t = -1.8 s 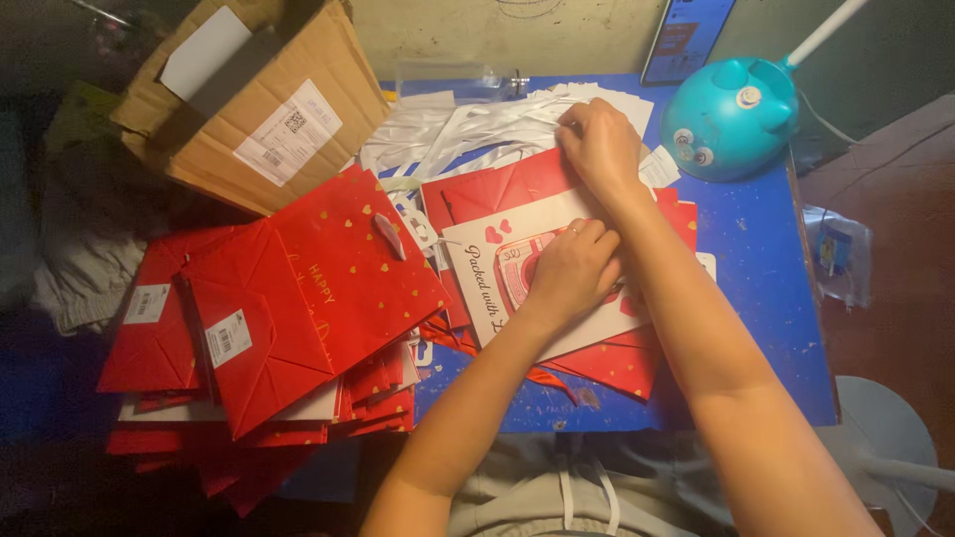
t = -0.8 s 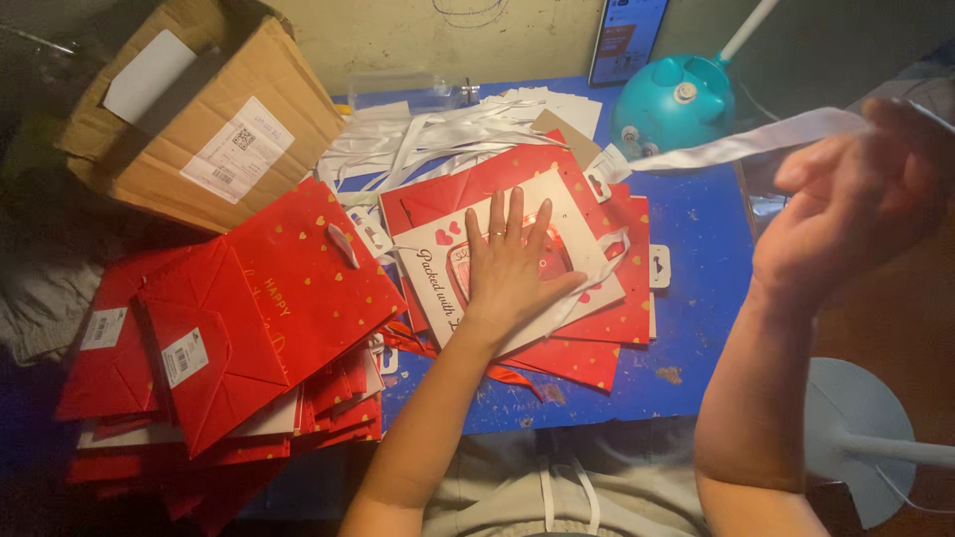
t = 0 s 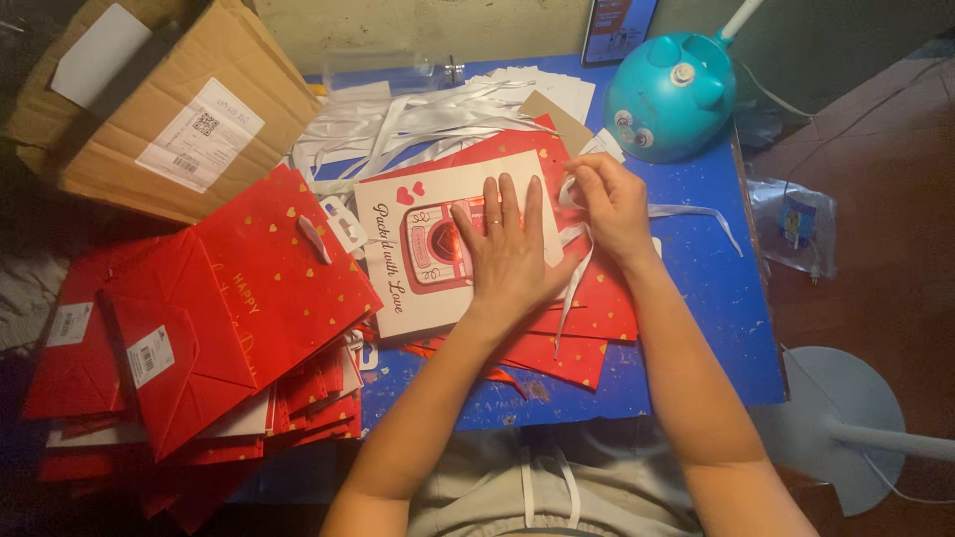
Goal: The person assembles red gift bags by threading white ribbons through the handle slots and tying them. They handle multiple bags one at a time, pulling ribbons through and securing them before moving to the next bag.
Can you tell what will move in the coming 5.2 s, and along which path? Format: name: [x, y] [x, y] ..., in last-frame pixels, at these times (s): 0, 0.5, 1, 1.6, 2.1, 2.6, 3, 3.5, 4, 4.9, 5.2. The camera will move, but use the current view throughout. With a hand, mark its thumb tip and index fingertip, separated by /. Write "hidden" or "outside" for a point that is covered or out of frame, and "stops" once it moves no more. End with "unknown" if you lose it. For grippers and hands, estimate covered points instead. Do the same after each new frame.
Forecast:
white "Packed with Love" gift bag: [460, 243] [463, 212] [457, 206] [454, 184] [451, 180] [456, 183] stops
white satin ribbon: [657, 210] [656, 195] [628, 194] [625, 177] [612, 178] [499, 192] [501, 181] [488, 187] [492, 187] [475, 173] [483, 182]
left hand: [573, 254]/[531, 186] [537, 224]/[516, 230] [507, 227]/[497, 238] [509, 211]/[508, 213] [504, 191]/[506, 187] [509, 188]/[506, 185] [504, 173]/[503, 176] [506, 184]/[502, 188] [520, 199]/[512, 193] [514, 184]/[508, 183] [516, 195]/[513, 177]
right hand: [574, 154]/[560, 154] [556, 181]/[551, 174] [524, 219]/[527, 216] [522, 208]/[526, 203] [528, 204]/[525, 197] [539, 211]/[535, 201] [541, 208]/[538, 199] [541, 205]/[538, 200] [544, 201]/[540, 197] stops

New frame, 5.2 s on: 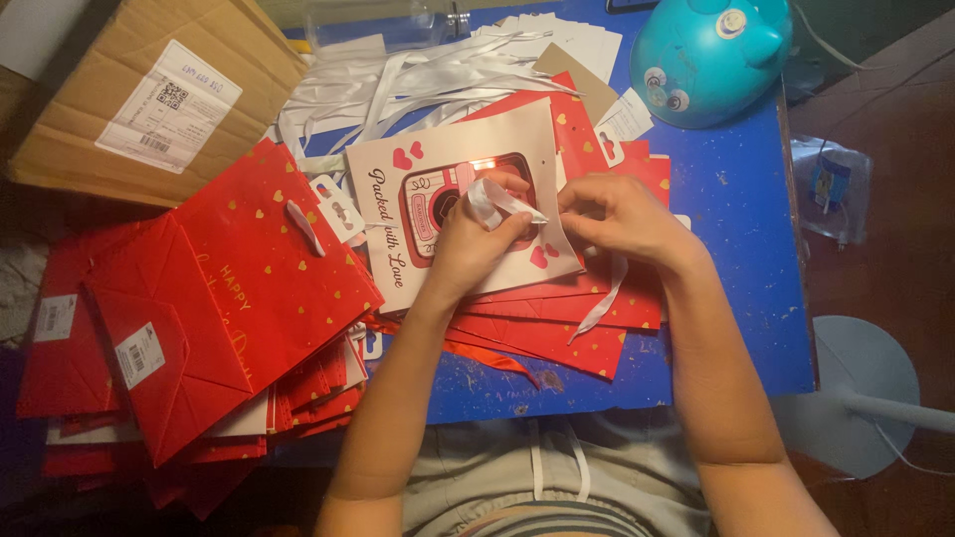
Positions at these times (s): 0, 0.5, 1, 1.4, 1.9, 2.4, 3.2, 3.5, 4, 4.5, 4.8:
white "Packed with Love" gift bag: [461, 203] [464, 203] [468, 203] [482, 197] [484, 212] [489, 210] [492, 209] [486, 212] [477, 216] stops
white satin ribbon: [486, 197] [500, 205] [453, 170] [460, 167] [470, 191] [515, 180] [521, 236] [527, 246] [516, 285] [524, 296] [525, 298]
left hand: [528, 215]/[524, 190] [533, 217]/[531, 194] [495, 184]/[478, 155] [433, 157]/[427, 145] [439, 203]/[433, 155] [497, 208]/[508, 172] [494, 187]/[511, 173] [496, 183]/[502, 167] [513, 201]/[521, 199] [515, 193]/[518, 203] [520, 186]/[517, 195]
right hand: [567, 222]/[559, 218] [569, 223]/[560, 217] [567, 208]/[568, 215] [588, 208]/[606, 221] [592, 185]/[594, 187] [606, 165]/[613, 141] [569, 237]/[567, 241] [580, 215]/[572, 235] [573, 196]/[576, 157] [567, 213]/[559, 186] [564, 216]/[544, 181]

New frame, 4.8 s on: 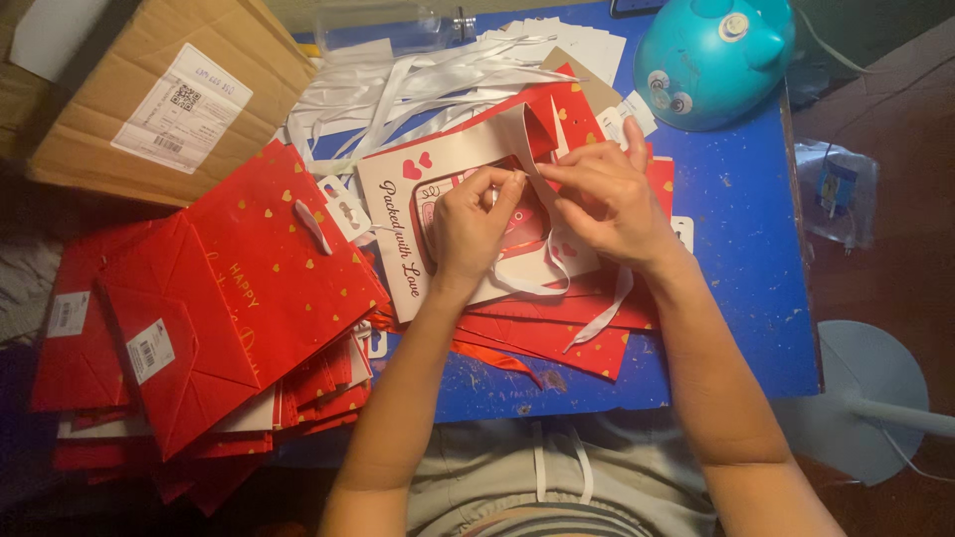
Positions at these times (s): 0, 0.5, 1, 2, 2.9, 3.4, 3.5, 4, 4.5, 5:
white "Packed with Love" gift bag: [477, 213] [475, 212] [472, 212] [475, 213] [477, 221] [477, 222] [477, 222] [478, 225] [480, 228] [489, 231]
white satin ribbon: [525, 286] [523, 287] [516, 288] [514, 297] [513, 286] [512, 286] [512, 276] [525, 248] [527, 224] [538, 219]
left hand: [521, 177]/[517, 186] [525, 179]/[519, 195] [534, 184]/[525, 198] [542, 202]/[545, 215] [535, 199]/[547, 211] [535, 196]/[545, 210] [535, 195]/[545, 209] [534, 197]/[544, 213] [525, 202]/[533, 187] [531, 213]/[539, 184]
right hand: [563, 206]/[544, 171] [562, 207]/[546, 169] [558, 206]/[541, 176] [564, 180]/[560, 169] [577, 162]/[572, 158] [565, 180]/[560, 166] [577, 167]/[573, 161] [567, 182]/[564, 169] [578, 168]/[577, 136] [579, 189]/[570, 162]

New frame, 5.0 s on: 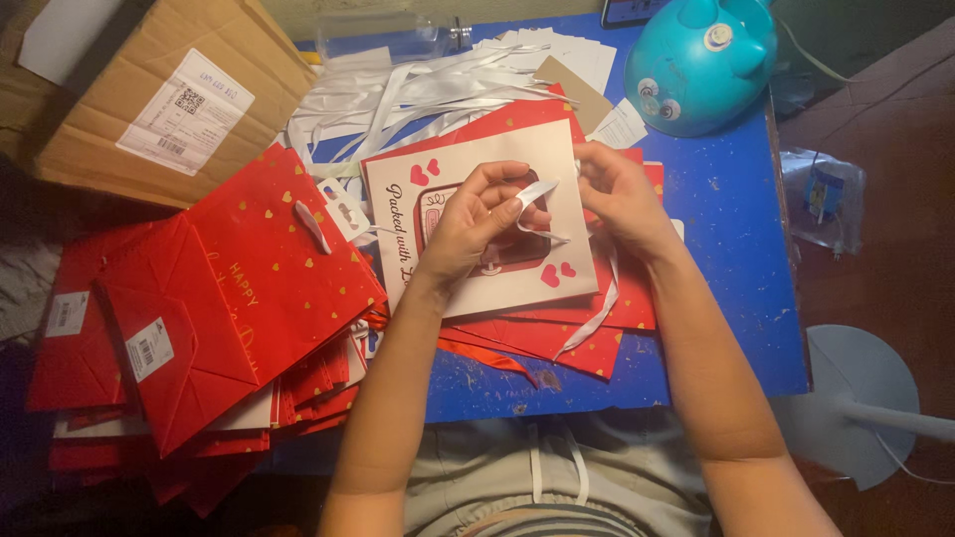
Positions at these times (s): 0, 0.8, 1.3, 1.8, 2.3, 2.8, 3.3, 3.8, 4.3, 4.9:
white "Packed with Love" gift bag: [477, 221] [470, 225] [449, 220] [453, 211] [423, 229] [410, 294] [371, 335] [360, 387] [123, 405] [142, 419]
white satin ribbon: [525, 209] [555, 208] [548, 208] [533, 196] [511, 239] [482, 309] [422, 358] [444, 355] [279, 357] [217, 343]
left hand: [518, 202]/[526, 175] [540, 219]/[526, 186] [525, 208]/[500, 152] [518, 222]/[517, 184] [460, 245]/[444, 213] [447, 321]/[429, 279] [383, 375]/[340, 339] [422, 467]/[399, 409] outside [422, 340]/[424, 321]
right hand: [564, 180]/[555, 154] [620, 125]/[615, 126] [601, 169]/[566, 190] [558, 220]/[529, 206] [591, 283]/[576, 226] [542, 407]/[503, 334] [462, 396]/[459, 353] [479, 436]/[483, 370] [296, 499]/[286, 442] [439, 272]/[427, 246]

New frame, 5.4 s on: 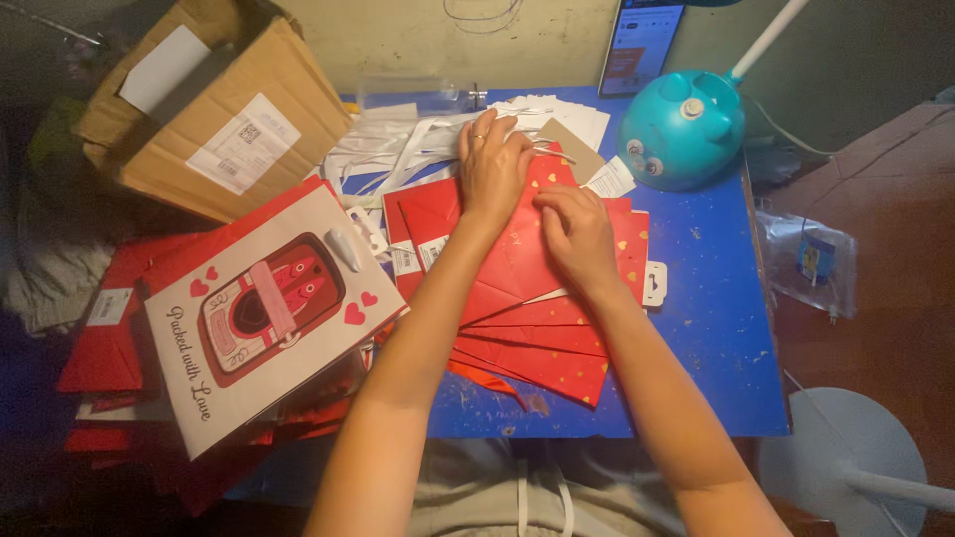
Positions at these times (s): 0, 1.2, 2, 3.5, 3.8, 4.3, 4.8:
red gift bag with gold hearts: [492, 239] [459, 261] [458, 254] [444, 254] stops
white satin ribbon: [540, 149] [503, 225] [592, 247] [538, 234] [546, 232] [573, 187] [584, 192]
left hand: [551, 131]/[541, 110] [498, 225]/[493, 220] [465, 207]/[466, 183] [521, 226]/[502, 206] [515, 222]/[499, 206] [512, 243]/[496, 241] [501, 256]/[500, 244]
right hand: [541, 193]/[532, 183] [517, 217]/[516, 200] [693, 170]/[690, 158] [545, 218]/[543, 205] [556, 232]/[553, 236] [571, 199]/[564, 196] [528, 252]/[525, 241]

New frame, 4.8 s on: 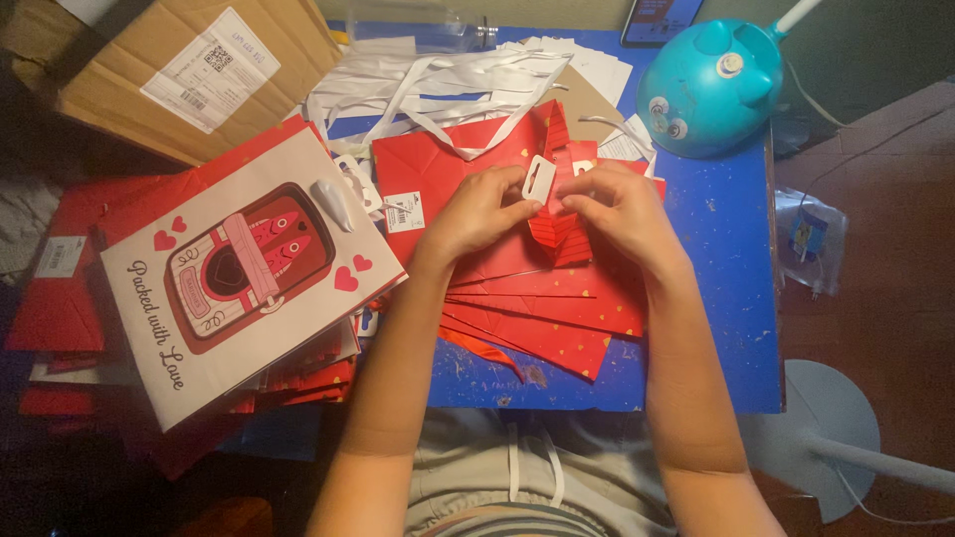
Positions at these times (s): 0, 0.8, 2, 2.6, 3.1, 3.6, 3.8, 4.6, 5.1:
white satin ribbon: [634, 142] [638, 147] [529, 196] [528, 188] [536, 174] [530, 249] [519, 258] [523, 265] [533, 268]
left hand: [538, 207]/[535, 194] [545, 214]/[543, 207] [545, 201]/[541, 194] [553, 204]/[545, 185] [528, 153]/[526, 156] [549, 199]/[554, 190] [542, 200]/[559, 194] [555, 206]/[560, 195] [560, 217]/[564, 211]
right hand: [566, 204]/[563, 193] [566, 219]/[565, 215] [561, 212]/[571, 197] [567, 206]/[565, 192] [567, 205]/[558, 187] [569, 206]/[565, 193] stops

